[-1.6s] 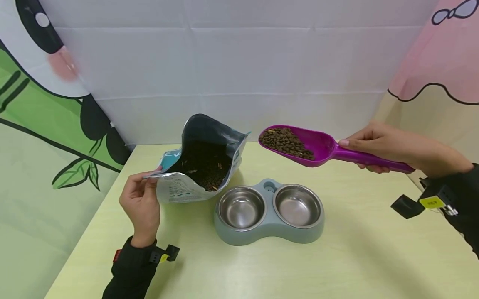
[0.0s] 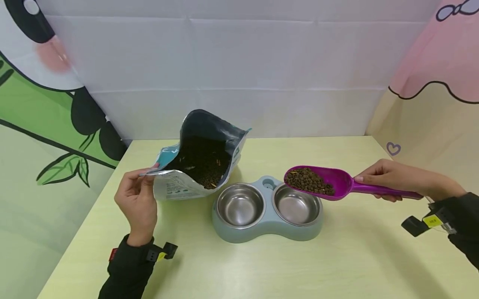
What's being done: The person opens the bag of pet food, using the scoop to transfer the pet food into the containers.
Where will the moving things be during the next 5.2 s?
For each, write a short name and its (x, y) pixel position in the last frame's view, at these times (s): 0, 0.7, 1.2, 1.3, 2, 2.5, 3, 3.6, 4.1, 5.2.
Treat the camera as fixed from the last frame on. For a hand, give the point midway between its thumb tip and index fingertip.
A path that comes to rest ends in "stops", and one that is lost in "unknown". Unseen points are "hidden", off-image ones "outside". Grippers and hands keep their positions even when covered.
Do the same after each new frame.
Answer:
purple plastic scoop: (335, 184) (338, 196) (339, 199) (339, 199) (338, 197) (338, 195) (341, 194) (343, 192) (344, 189) (342, 185)
right hand: (353, 185) (349, 195) (349, 196) (348, 196) (346, 195) (346, 192) (348, 191) (347, 188) (349, 187) (345, 184)

